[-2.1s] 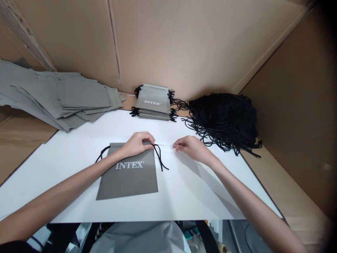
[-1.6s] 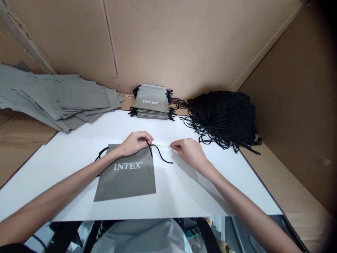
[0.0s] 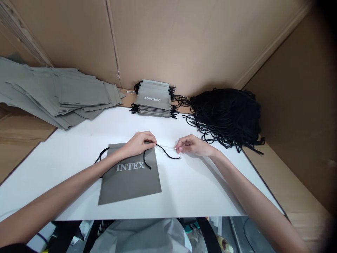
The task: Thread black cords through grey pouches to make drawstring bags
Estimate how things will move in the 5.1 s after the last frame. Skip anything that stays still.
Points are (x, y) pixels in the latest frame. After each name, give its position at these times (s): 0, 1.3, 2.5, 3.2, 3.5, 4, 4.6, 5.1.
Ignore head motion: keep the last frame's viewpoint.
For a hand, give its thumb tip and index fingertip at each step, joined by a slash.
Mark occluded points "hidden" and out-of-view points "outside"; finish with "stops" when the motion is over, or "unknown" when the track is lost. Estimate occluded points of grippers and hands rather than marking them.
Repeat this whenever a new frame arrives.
grey INTEX pouch: (130, 173) (127, 154) (132, 142) (140, 146) (140, 145) (148, 143) (147, 141) (142, 145)
black cord: (163, 150) (160, 141) (176, 160) (173, 171) (173, 171) (172, 169) (169, 169) (166, 169)
thin metal threading needle: (168, 147) (175, 144) (184, 166) (176, 173) (176, 174) (176, 172) (172, 173) (168, 175)
left hand: (156, 144)/(157, 146) (146, 140)/(150, 145) (147, 160)/(146, 167) (151, 165)/(152, 170) (151, 164)/(150, 169) (149, 162)/(150, 165) (149, 165)/(151, 166) (150, 170)/(156, 169)
right hand: (176, 150)/(177, 151) (186, 148)/(180, 148) (197, 171)/(189, 173) (186, 177)/(179, 180) (187, 176)/(181, 182) (189, 175)/(185, 186) (180, 177)/(175, 182) (175, 177)/(178, 184)

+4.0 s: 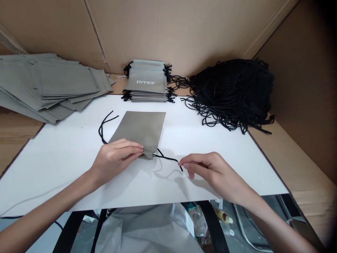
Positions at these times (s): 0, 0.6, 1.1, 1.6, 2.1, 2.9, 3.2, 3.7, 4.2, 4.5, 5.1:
grey INTEX pouch: (138, 132) (137, 130) (133, 134) (136, 140) (141, 138) (138, 137) (143, 139) (146, 133) (162, 132) (172, 129) (186, 121)
black cord: (167, 157) (163, 158) (161, 158) (163, 160) (162, 159) (160, 160) (162, 162) (162, 160) (156, 171) (162, 176) (159, 180)
thin metal threading needle: (171, 160) (167, 161) (164, 164) (167, 167) (166, 170) (162, 165) (161, 168) (160, 166) (154, 176) (157, 183) (157, 183)
left hand: (141, 152)/(143, 155) (141, 155)/(144, 156) (144, 159)/(150, 159) (147, 167)/(155, 165) (143, 162)/(151, 161) (142, 162)/(149, 160) (145, 166)/(152, 166) (144, 163)/(153, 159) (138, 166)/(149, 171) (141, 176)/(153, 178) (157, 171)/(131, 141)
right hand: (185, 162)/(181, 173) (175, 165)/(171, 170) (170, 165)/(175, 172) (176, 174)/(178, 180) (173, 173)/(175, 181) (167, 167)/(170, 178) (166, 173)/(170, 182) (163, 175)/(165, 181) (153, 187)/(155, 190) (155, 190)/(159, 193) (158, 185)/(162, 193)

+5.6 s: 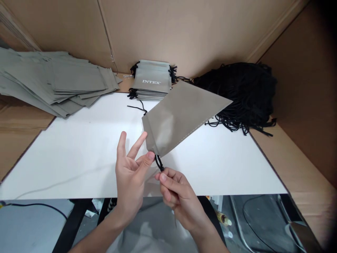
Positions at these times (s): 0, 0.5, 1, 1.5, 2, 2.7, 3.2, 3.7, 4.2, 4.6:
grey INTEX pouch: (180, 116) (171, 122) (171, 123) (181, 121) (166, 132) (160, 141) (174, 154) (174, 156) (174, 157) (174, 159)
black cord: (159, 163) (164, 164) (167, 163) (166, 165) (168, 163) (165, 173) (173, 188) (172, 188) (170, 187) (173, 191)
thin metal threading needle: (159, 169) (163, 169) (166, 169) (167, 172) (164, 169) (164, 188) (168, 194) (168, 202) (170, 208) (172, 208)
left hand: (152, 152)/(126, 129) (157, 153)/(136, 137) (160, 150)/(148, 138) (162, 151)/(147, 140) (164, 155)/(159, 157) (161, 163)/(157, 169) (169, 173)/(163, 189) (169, 174)/(164, 182) (168, 177)/(162, 183) (168, 180)/(162, 183)
right hand: (160, 172)/(158, 181) (164, 173)/(162, 182) (169, 174)/(166, 182) (167, 174)/(166, 183) (163, 170)/(161, 177) (168, 194)/(169, 210) (173, 201)/(170, 220) (170, 206)/(170, 224) (172, 212)/(170, 238) (180, 221)/(180, 252)

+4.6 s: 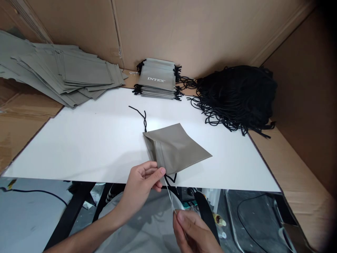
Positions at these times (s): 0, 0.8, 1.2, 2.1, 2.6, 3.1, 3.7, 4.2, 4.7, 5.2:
grey INTEX pouch: (174, 150) (174, 157) (179, 165) (177, 161) (182, 165) (195, 169) (194, 170) (199, 170) (193, 175) (199, 183)
black cord: (171, 179) (144, 125) (149, 127) (147, 125) (148, 127) (163, 129) (163, 134) (160, 142) (160, 149) (166, 172)
thin metal threading needle: (170, 195) (167, 197) (169, 204) (172, 210) (169, 207) (170, 211) (167, 208) hidden hidden hidden
left hand: (168, 167)/(161, 171) (166, 171)/(160, 177) (169, 180)/(162, 193) (168, 180)/(164, 188) (169, 188)/(166, 195) (172, 185)/(168, 194) (170, 193)/(168, 202) (165, 193)/(165, 193) (160, 175)/(161, 181) (169, 199)/(165, 212)
right hand: (177, 205)/(174, 234) (171, 199)/(169, 221) (171, 204)/(166, 226) (174, 210)/(169, 238) (170, 213)/(169, 241) (166, 219)/(167, 249) (161, 212)/(159, 234) (164, 207)/(159, 220) (163, 208)/(159, 223) (163, 206)/(158, 220)

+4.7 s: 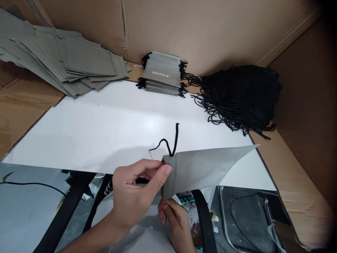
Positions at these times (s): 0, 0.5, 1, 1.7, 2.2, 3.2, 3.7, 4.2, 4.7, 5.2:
grey INTEX pouch: (199, 169) (205, 177) (221, 190) (200, 174) (192, 171) (185, 167) (184, 166) (187, 157) (199, 119) (180, 123)
black cord: (166, 142) (172, 165) (179, 180) (172, 146) (162, 137) (160, 134) (159, 134) (152, 133) (153, 140) (156, 139)
thin metal threading needle: hidden hidden hidden hidden (160, 204) (155, 201) (161, 203) (173, 195) (166, 135) (170, 128)
left hand: (166, 167)/(167, 173) (174, 191)/(171, 203) (180, 210)/(176, 219) (177, 175)/(171, 189) (168, 165)/(166, 183) (161, 154)/(164, 162) (166, 156)/(169, 163) (163, 150)/(164, 156) (182, 143)/(185, 148) (160, 134)/(162, 129)

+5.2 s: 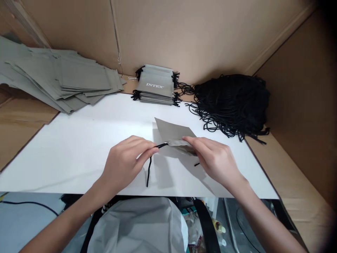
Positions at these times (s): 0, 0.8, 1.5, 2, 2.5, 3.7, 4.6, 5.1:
grey INTEX pouch: (175, 136) (173, 136) (169, 135) (168, 135) (170, 137) (173, 144) (171, 144) (154, 141)
black cord: (151, 156) (151, 161) (148, 160) (146, 157) (146, 155) (158, 151) (155, 148) (127, 143)
thin metal threading needle: (165, 143) (163, 148) (155, 143) (149, 144) (147, 146) (158, 129) (146, 135) (103, 116)
left hand: (155, 150)/(157, 145) (155, 149)/(161, 149) (148, 143)/(150, 148) (142, 146)/(149, 148) (135, 144)/(144, 146) (155, 135)/(155, 136) (169, 147)/(159, 130) (128, 123)/(120, 112)
right hand: (201, 145)/(185, 140) (196, 143)/(182, 142) (206, 145)/(186, 142) (200, 147)/(190, 144) (202, 148)/(201, 151) (178, 149)/(176, 155) (174, 153)/(170, 154) (186, 156)/(182, 153)

